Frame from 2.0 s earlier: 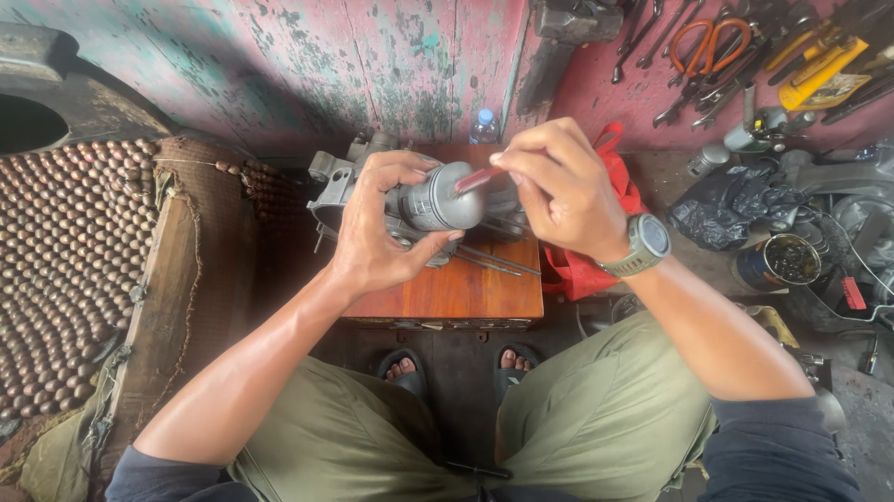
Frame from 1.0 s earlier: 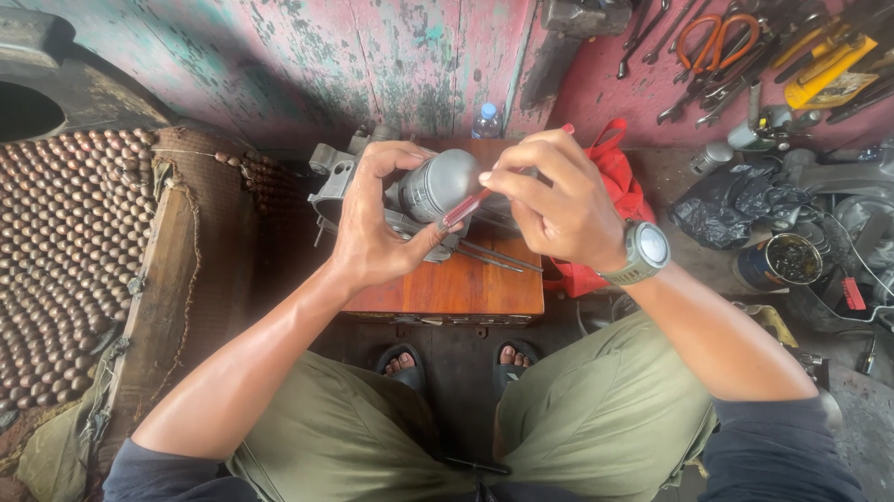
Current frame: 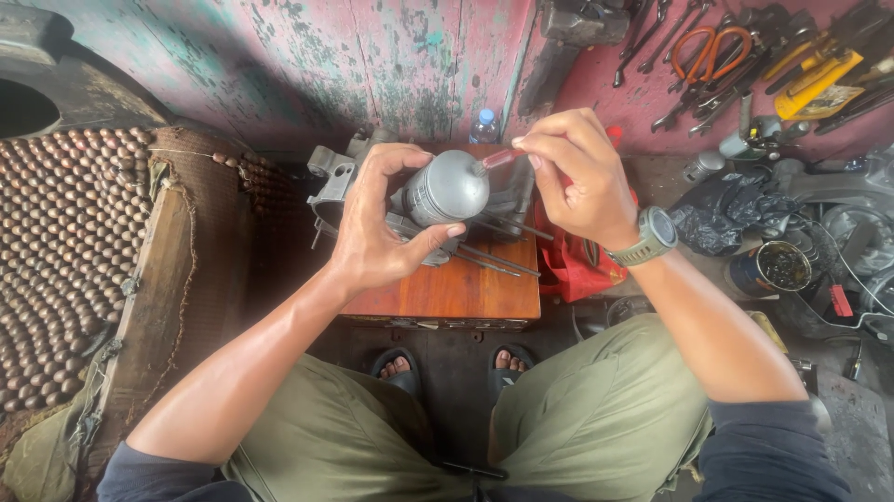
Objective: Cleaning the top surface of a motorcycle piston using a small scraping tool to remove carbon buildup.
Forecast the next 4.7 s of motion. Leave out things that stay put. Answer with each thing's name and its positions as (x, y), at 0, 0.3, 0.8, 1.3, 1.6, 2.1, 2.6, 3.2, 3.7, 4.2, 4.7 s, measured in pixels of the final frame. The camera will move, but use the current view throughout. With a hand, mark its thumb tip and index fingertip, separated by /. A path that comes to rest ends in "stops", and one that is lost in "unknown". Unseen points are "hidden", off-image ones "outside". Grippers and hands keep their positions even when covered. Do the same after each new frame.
small red-handled brush: (508, 156) (490, 190) (504, 169) (511, 156) (494, 182) (497, 181) (498, 177) (506, 163) stops
right hand: (535, 149)/(513, 150) (518, 172)/(496, 174) (528, 156)/(507, 159) (538, 147)/(516, 147) (520, 166)/(500, 167) (523, 164)/(503, 166) (522, 163)/(502, 164) (526, 154)/(508, 155) stops

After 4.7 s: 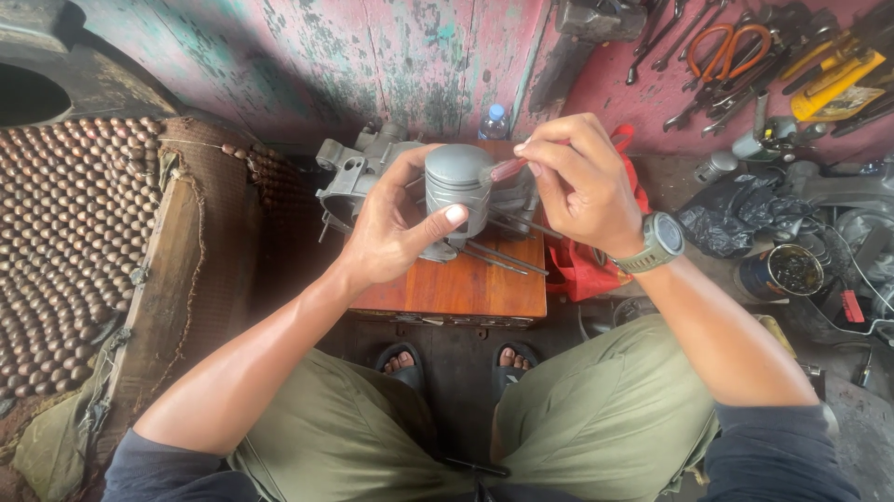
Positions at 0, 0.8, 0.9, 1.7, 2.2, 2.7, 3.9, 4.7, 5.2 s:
silver metal piston: (458, 187) (459, 185) (458, 186) (454, 183) (453, 180) (455, 176) (448, 171) (445, 173) (439, 174)
small red-handled brush: (517, 165) (520, 164) (519, 167) (519, 169) (511, 179) (509, 169) (512, 161) (507, 171) (498, 177)
left hand: (461, 213)/(450, 150) (456, 202)/(454, 150) (456, 203)/(454, 149) (450, 204)/(450, 147) (452, 199)/(446, 142) (450, 182)/(461, 149) (468, 207)/(426, 130) (469, 210)/(412, 134) (467, 206)/(414, 128)
right hand: (536, 153)/(518, 153) (534, 152)/(517, 152) (534, 154)/(517, 154) (535, 154)/(517, 157) (528, 162)/(512, 164) (532, 154)/(511, 158) (530, 150)/(515, 156) (526, 157)/(512, 163) (519, 165)/(504, 169)

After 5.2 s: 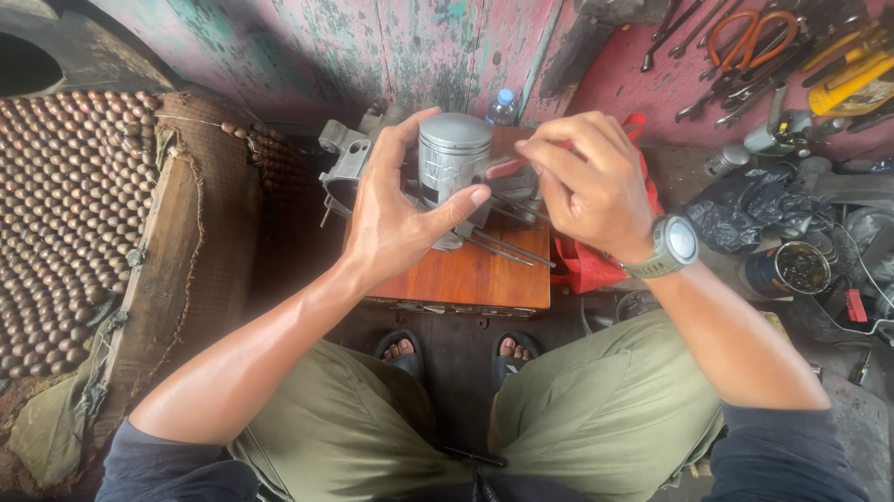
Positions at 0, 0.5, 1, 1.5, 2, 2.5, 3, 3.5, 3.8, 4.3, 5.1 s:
small red-handled brush: (514, 165) (518, 167) (523, 157) (526, 153) (518, 165) (522, 161) (532, 143) (521, 163) (532, 131) (533, 135) (513, 164)
left hand: (482, 194)/(427, 109) (486, 197)/(439, 110) (482, 200)/(446, 114) (471, 191)/(451, 113) (466, 185)/(452, 110) (458, 183)/(445, 112) (461, 182)/(454, 105) (462, 181)/(450, 97) (461, 183)/(445, 98) (457, 181)/(446, 97) (466, 190)/(455, 105)
right hand: (536, 152)/(521, 155) (539, 151)/(519, 155) (544, 145)/(526, 148) (546, 144)/(528, 145) (539, 151)/(521, 154) (542, 147)/(523, 152) (552, 139)/(530, 137) (541, 155)/(522, 154) (553, 139)/(532, 135) (556, 139)/(534, 133) (543, 155)/(520, 147)

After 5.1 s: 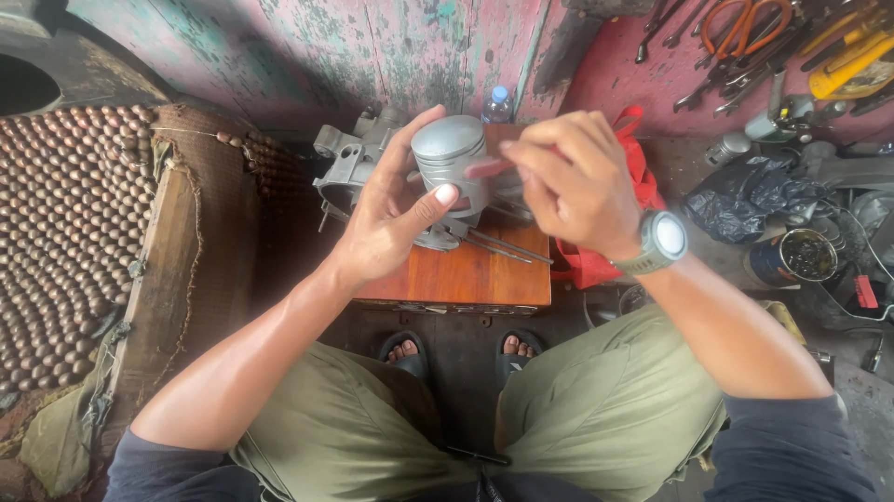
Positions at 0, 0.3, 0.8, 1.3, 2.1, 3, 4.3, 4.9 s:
small red-handled brush: (499, 166) (508, 159) (504, 156) (497, 160) (519, 128) (521, 132) (509, 161) (521, 144)
left hand: (452, 194)/(438, 109) (452, 190)/(439, 106) (451, 188)/(436, 106) (453, 190)/(438, 108) (442, 182)/(436, 123) (437, 178)/(435, 119) (449, 186)/(442, 124) (449, 185)/(440, 123)
right hand: (529, 156)/(505, 149) (533, 157)/(510, 148) (533, 157)/(508, 146) (526, 163)/(500, 149) (541, 141)/(522, 127) (548, 139)/(528, 130) (546, 136)/(519, 141) (554, 129)/(529, 129)

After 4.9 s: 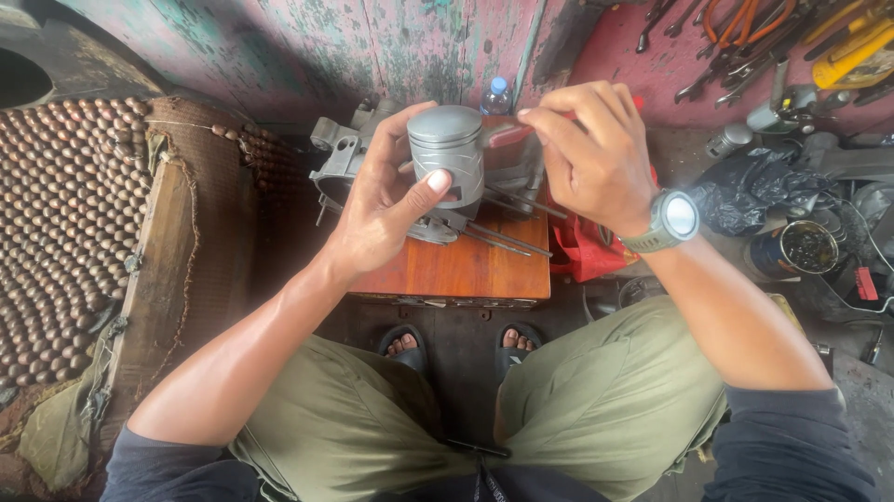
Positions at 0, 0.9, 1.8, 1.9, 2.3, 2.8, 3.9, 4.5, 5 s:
silver metal piston: (447, 155) (445, 149) (444, 139) (445, 139) (440, 134) (430, 126) (433, 126) (417, 119) (412, 118)
small red-handled brush: (520, 134) (514, 126) (508, 136) (501, 149) (504, 151) (489, 145) (470, 190) (490, 164) (517, 138)
left hand: (445, 176)/(436, 112) (426, 162)/(450, 115) (410, 146)/(446, 124) (413, 148)/(448, 123) (407, 143)/(439, 120) (401, 138)/(423, 134) (399, 139)/(434, 121) (389, 136)/(403, 107) (383, 129)/(386, 137)
right hand: (552, 118)/(527, 118) (541, 125)/(518, 118) (544, 130)/(514, 123) (535, 137)/(507, 134) (535, 134)/(508, 133) (543, 135)/(502, 122) (508, 179)/(497, 191) (526, 158)/(516, 165) (552, 132)/(542, 133)

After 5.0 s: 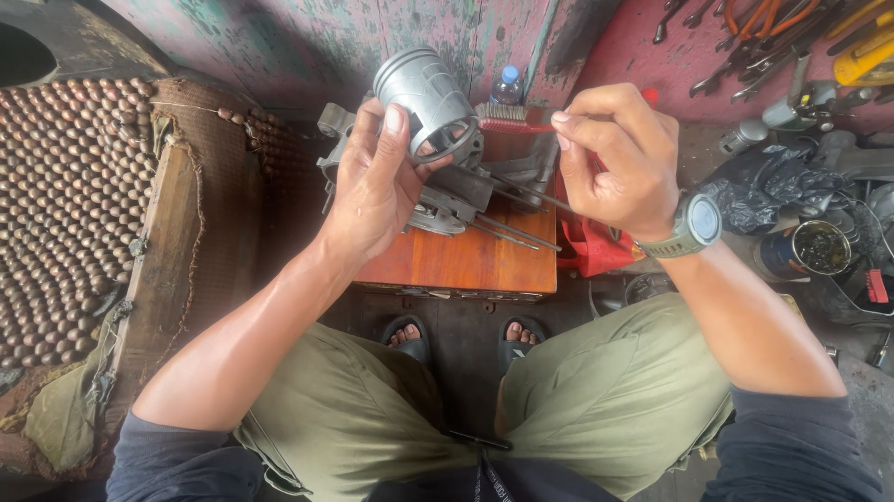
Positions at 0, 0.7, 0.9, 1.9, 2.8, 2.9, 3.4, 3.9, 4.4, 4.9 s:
silver metal piston: (426, 105) (428, 108) (435, 112) (450, 122) (454, 128) (456, 130) (459, 130) (461, 133) stops
small red-handled brush: (534, 128) (525, 142) (515, 159) (519, 144) (514, 148) (504, 162) (506, 159) (523, 141) (526, 142) (515, 158)
left hand: (397, 115)/(398, 124) (404, 120)/(404, 109) (412, 128)/(416, 76) (425, 135)/(434, 68) (439, 146)/(440, 90) (442, 148)/(443, 89) (446, 151)/(444, 87) (447, 154)/(449, 91) (449, 155)/(450, 93) (446, 153)/(455, 102)
right hand: (570, 123)/(560, 124) (565, 128)/(553, 133) (559, 144)/(544, 146) (554, 139)/(541, 135) (546, 139)/(530, 137) (540, 149)/(523, 147) (543, 140)/(526, 140) (551, 128)/(535, 127) (550, 131)/(534, 128) (542, 141)/(524, 138)

